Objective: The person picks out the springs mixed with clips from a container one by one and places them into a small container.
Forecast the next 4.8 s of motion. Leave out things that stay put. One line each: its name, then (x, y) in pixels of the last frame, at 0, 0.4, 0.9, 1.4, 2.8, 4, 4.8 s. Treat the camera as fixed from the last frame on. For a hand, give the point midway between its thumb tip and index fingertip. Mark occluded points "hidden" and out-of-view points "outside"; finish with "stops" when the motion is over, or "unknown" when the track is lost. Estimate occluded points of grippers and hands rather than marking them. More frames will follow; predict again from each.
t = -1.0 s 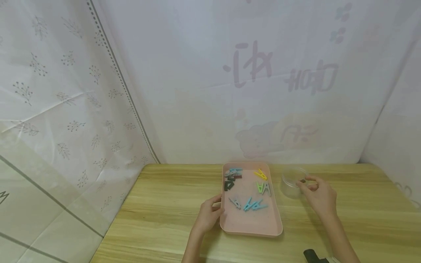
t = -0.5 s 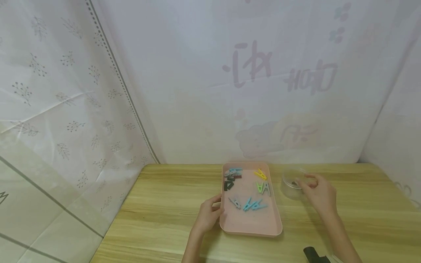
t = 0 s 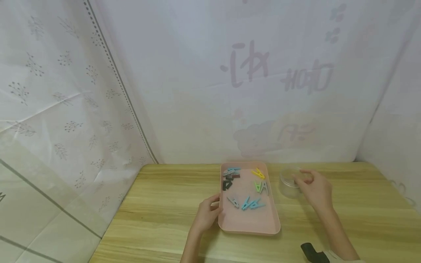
right hand: (305, 174) (299, 171) (291, 170) (282, 171) (269, 169) (257, 171) (252, 173)

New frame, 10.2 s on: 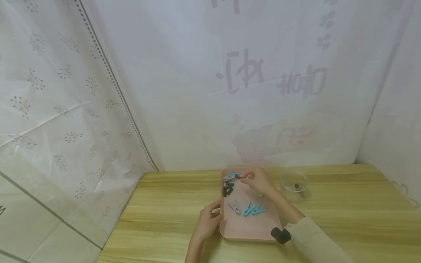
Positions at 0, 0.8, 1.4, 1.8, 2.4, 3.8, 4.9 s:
reddish-brown spring: (239, 177) (240, 176) (243, 177) (245, 177) (254, 175) (274, 177) (287, 177)
right hand: (249, 180) (252, 180) (253, 181) (256, 180) (265, 179) (286, 183) (298, 182)

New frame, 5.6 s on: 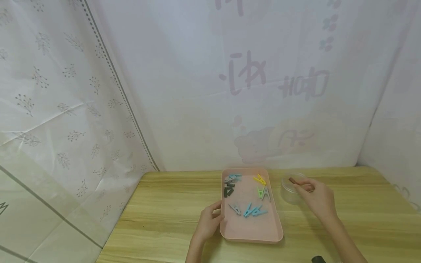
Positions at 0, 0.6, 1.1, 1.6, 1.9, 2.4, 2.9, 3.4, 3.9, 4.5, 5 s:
right hand: (305, 185) (307, 188) (306, 188) (306, 188) (306, 187) (303, 185) (295, 181) (285, 180) (273, 178) (260, 180) (253, 180)

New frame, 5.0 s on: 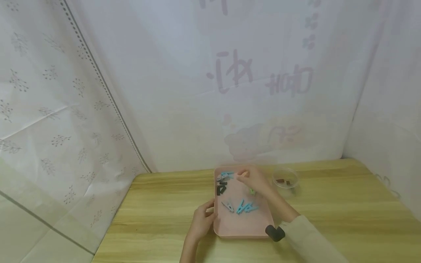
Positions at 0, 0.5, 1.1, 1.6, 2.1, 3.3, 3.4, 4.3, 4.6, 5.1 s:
right hand: (245, 177) (242, 179) (239, 184) (235, 185) (233, 189) (232, 192) stops

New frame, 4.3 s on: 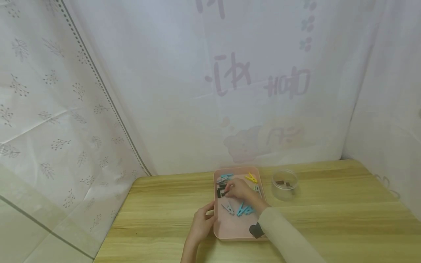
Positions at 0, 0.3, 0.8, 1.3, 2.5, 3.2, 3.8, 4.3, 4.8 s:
small black spring: (224, 194) (224, 193) (225, 192) (225, 191) (228, 188) (231, 185) (237, 184) (241, 182) (245, 182)
right hand: (233, 195) (234, 195) (234, 194) (234, 193) (237, 189) (241, 187) (246, 186) (251, 184) (254, 184)

